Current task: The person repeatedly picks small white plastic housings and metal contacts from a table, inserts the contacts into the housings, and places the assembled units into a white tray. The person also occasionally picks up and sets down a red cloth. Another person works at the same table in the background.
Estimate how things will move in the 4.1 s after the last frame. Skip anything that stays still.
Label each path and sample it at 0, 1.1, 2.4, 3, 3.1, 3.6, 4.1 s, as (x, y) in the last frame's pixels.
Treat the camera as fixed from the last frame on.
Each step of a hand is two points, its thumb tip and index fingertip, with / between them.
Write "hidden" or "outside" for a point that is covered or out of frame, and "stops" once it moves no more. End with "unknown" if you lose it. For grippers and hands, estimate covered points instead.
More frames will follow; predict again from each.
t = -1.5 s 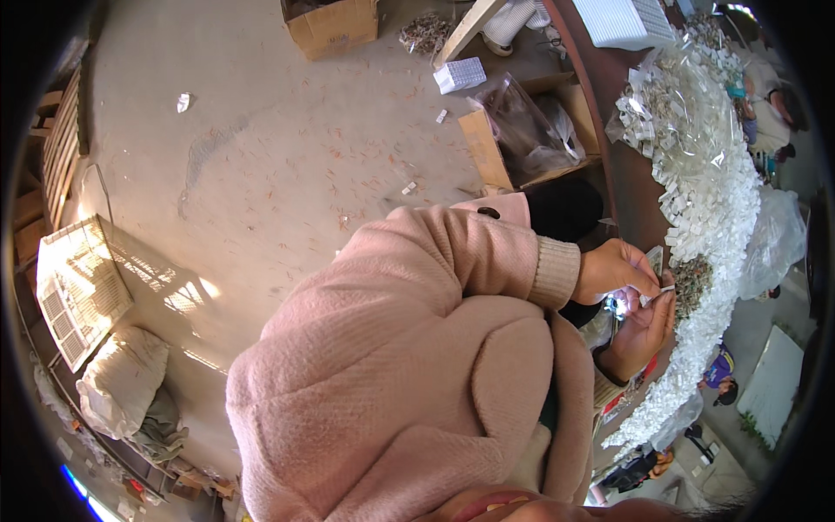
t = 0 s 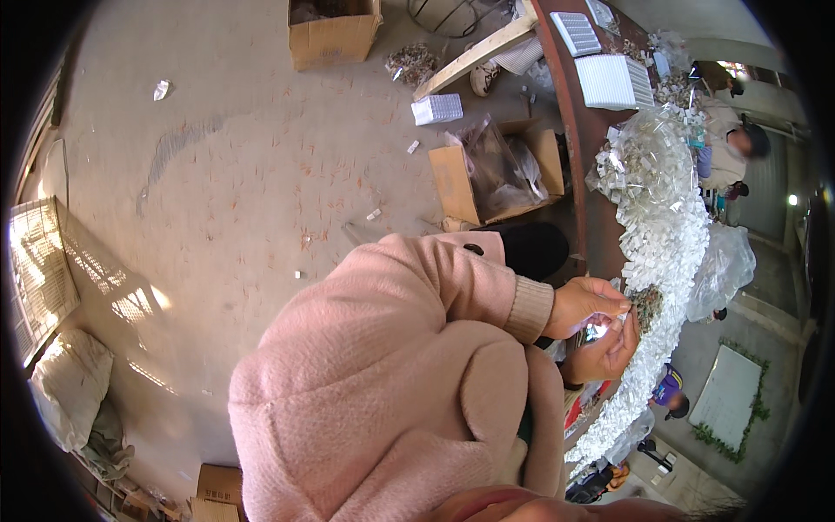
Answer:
white plastic battery housing: (622, 316) (580, 315) (607, 339) (610, 335) (611, 336) (608, 330) (609, 328)
coiled LED wire string: (595, 330) (561, 332) (598, 349) (601, 345) (603, 345) (600, 336) (598, 339)
left hand: (623, 305)/(623, 304) (586, 305)/(585, 307) (609, 330)/(611, 328) (610, 324)/(614, 323) (612, 326)/(615, 325) (610, 321)/(612, 320) (611, 319)/(614, 319)
right hand: (618, 323)/(628, 313) (584, 351)/(590, 347) (608, 349)/(612, 349) (611, 338)/(616, 339) (612, 339)/(617, 340) (605, 333)/(614, 333) (611, 332)/(615, 332)

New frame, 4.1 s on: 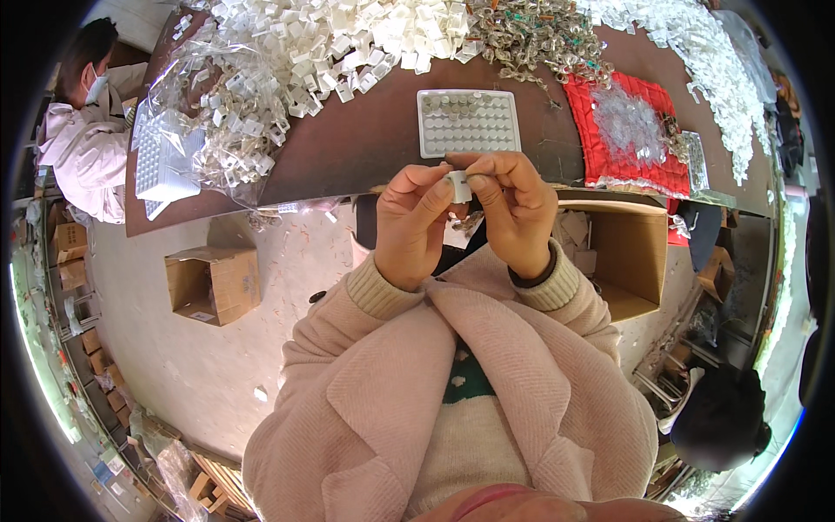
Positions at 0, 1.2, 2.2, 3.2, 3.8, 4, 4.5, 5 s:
white plastic battery housing: (458, 187) (454, 188) (441, 178) hidden hidden hidden hidden hidden
coiled LED wire string: hidden hidden (554, 101) (458, 178) (445, 179) (453, 173) (496, 172) (496, 180)
left hand: (437, 184)/(445, 172) (432, 185)/(439, 173) (427, 174)/(445, 159) (445, 182)/(445, 163) (431, 172)/(437, 169) (441, 169)/(446, 168) (355, 74)/(342, 57) (364, 75)/(347, 66)
right hand: (473, 174)/(474, 169) (473, 179)/(470, 174) (552, 109)/(556, 94) (466, 186)/(466, 161) (461, 182)/(452, 161) (470, 178)/(464, 162) (487, 173)/(486, 159) (480, 171)/(475, 162)

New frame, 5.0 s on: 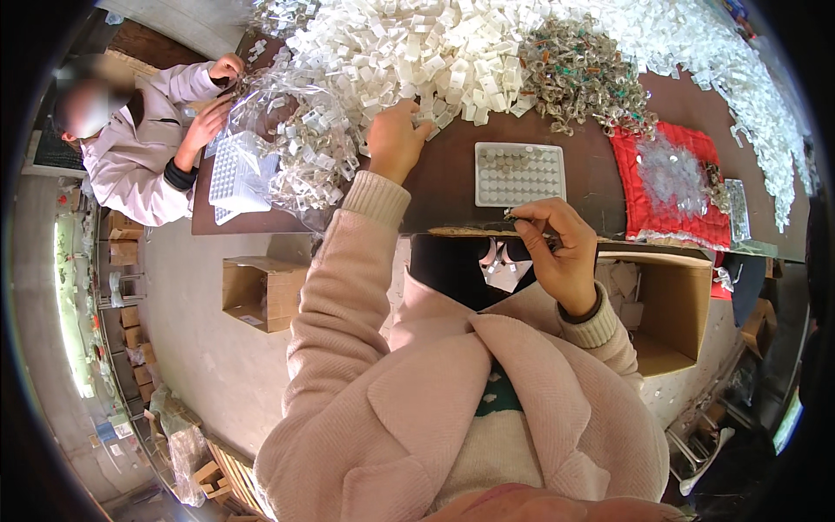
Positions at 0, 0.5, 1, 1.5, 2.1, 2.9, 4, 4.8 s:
white plastic battery housing: hidden (471, 184) (471, 204) (465, 217) (458, 213) (454, 210) (453, 195) (459, 197)
coiled LED wire string: (538, 231) (531, 208) (495, 234) (486, 245) (472, 249) (471, 249) (466, 243) (461, 246)
left hand: (428, 122)/(413, 111) (464, 198)/(470, 183) (479, 230)/(475, 207) (475, 241)/(465, 215) (467, 238)/(451, 220) (456, 232)/(440, 220) (443, 208)/(443, 199) (452, 220)/(446, 204)
right hand: (525, 222)/(520, 214) (525, 194)/(522, 179) (506, 227)/(507, 215) (498, 235)/(491, 218) (482, 249)/(474, 224) (483, 231)/(495, 219) (509, 174)/(509, 166) (474, 218)/(469, 206)

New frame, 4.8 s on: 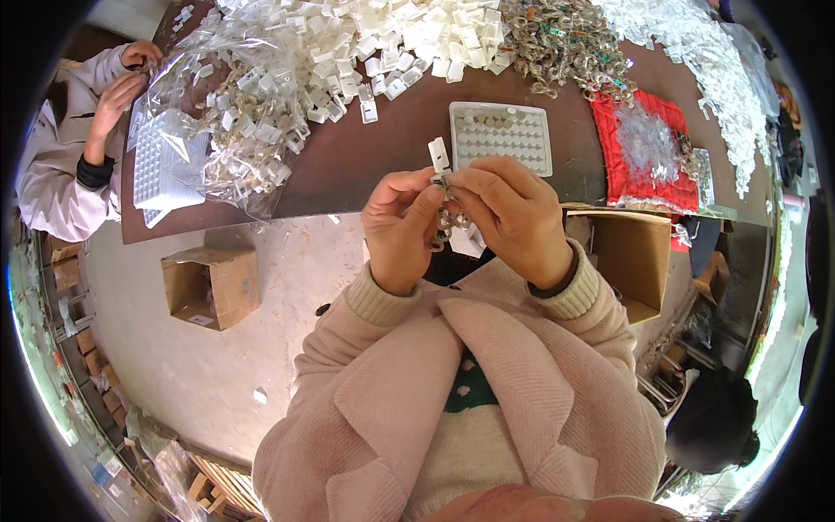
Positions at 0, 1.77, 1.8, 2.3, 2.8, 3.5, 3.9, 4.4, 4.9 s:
white plastic battery housing: (441, 167) (435, 161) (434, 161) (435, 167) (452, 179) (456, 196) (464, 193) (489, 200) (503, 208)
coiled LED wire string: (446, 224) (443, 222) (442, 222) (441, 231) (455, 239) (465, 250) (469, 245) (488, 245) (503, 252)
left hand: (432, 194)/(426, 175) (422, 174)/(423, 165) (421, 173)/(423, 164) (421, 182)/(423, 172) (434, 194)/(440, 181) (431, 191)/(449, 175) (440, 183)/(468, 177) (474, 186)/(489, 182) (490, 198)/(499, 189)
right hand: (464, 192)/(461, 180) (475, 136)/(463, 115) (474, 134)/(461, 115) (455, 177)/(451, 170) (470, 178)/(471, 148) (468, 212)/(468, 201) (483, 236)/(484, 205) (629, 179)/(633, 174) (611, 181)/(611, 172)

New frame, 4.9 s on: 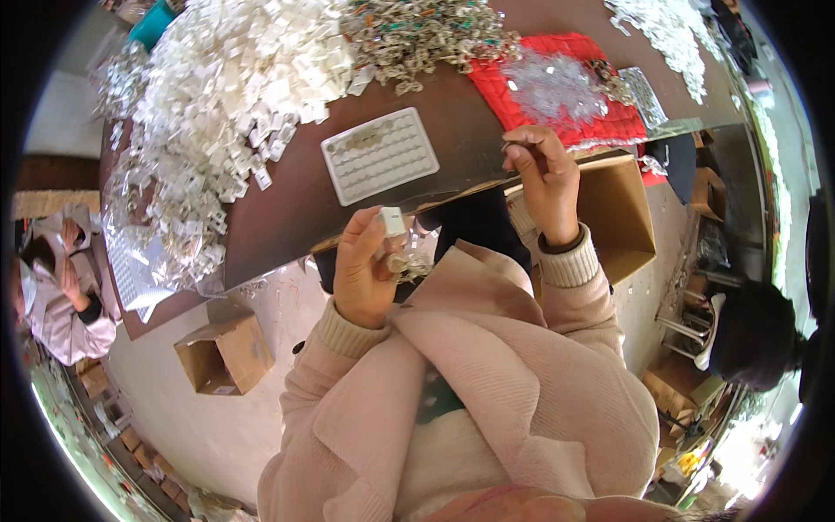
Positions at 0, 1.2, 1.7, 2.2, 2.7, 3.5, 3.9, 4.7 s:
white plastic battery housing: (391, 222) (367, 238) (112, 225) hidden hidden hidden hidden hidden
coiled LED wire string: (406, 264) (378, 271) hidden hidden hidden hidden hidden hidden
handful of white plastic housings: hidden hidden hidden (238, 75) (237, 132) (265, 90) (259, 152) (266, 164)
left hand: (372, 219)/(384, 205) (353, 245)/(347, 233) (112, 229)/(95, 221) (331, 225)/(269, 181) (338, 226)/(280, 181) (328, 224)/(276, 186) (320, 223)/(280, 195) (310, 206)/(293, 190)
right hand: (511, 147)/(505, 138) (388, 220)/(377, 220) (372, 158)/(350, 130) (232, 97)/(227, 58) (244, 147)/(223, 130) (252, 107)/(262, 81) (271, 146)/(254, 138) (333, 98)/(333, 94)

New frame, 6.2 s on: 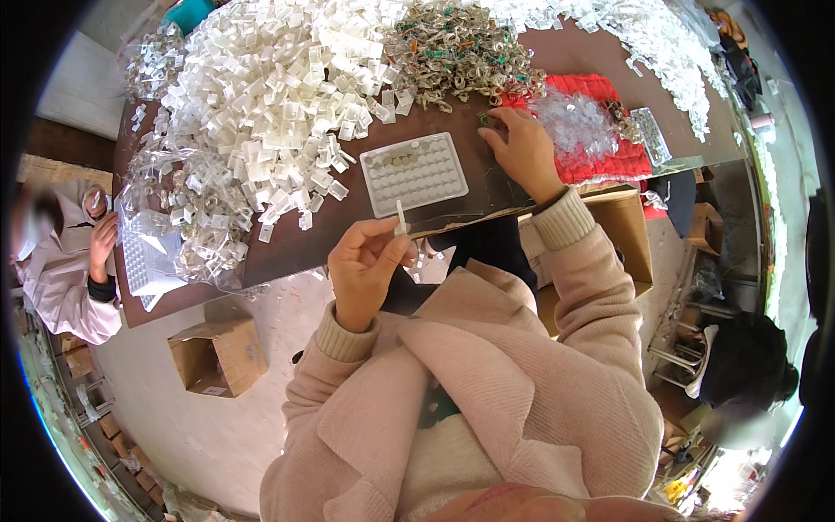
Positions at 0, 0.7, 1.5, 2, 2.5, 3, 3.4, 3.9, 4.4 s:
white plastic battery housing: (402, 222) (373, 223) (370, 225) (361, 220) (356, 209) (362, 204) (360, 191) (304, 217) (311, 238)
coiled LED wire string: (489, 121) (419, 235) (415, 253) (384, 255) (396, 253) (394, 250) (394, 231) (353, 251) (353, 274)
silver button battery: hidden hidden hidden hidden hidden (400, 163) (394, 177) (352, 230) hidden
left hand: (400, 240)/(395, 223) (386, 243)/(368, 229) (381, 248)/(358, 240) (363, 244)/(354, 233) (352, 227)/(346, 214) (356, 222)/(351, 210) (355, 209)/(351, 196) (296, 237)/(296, 225) (302, 256)/(304, 245)
right hand: (488, 132)/(495, 118) (411, 229)/(407, 217) (400, 247)/(398, 230) (392, 255)/(382, 238) (419, 159)/(415, 152) (411, 167)/(408, 157) (405, 179)/(403, 167) (385, 218)/(375, 213) (370, 234)/(366, 231)

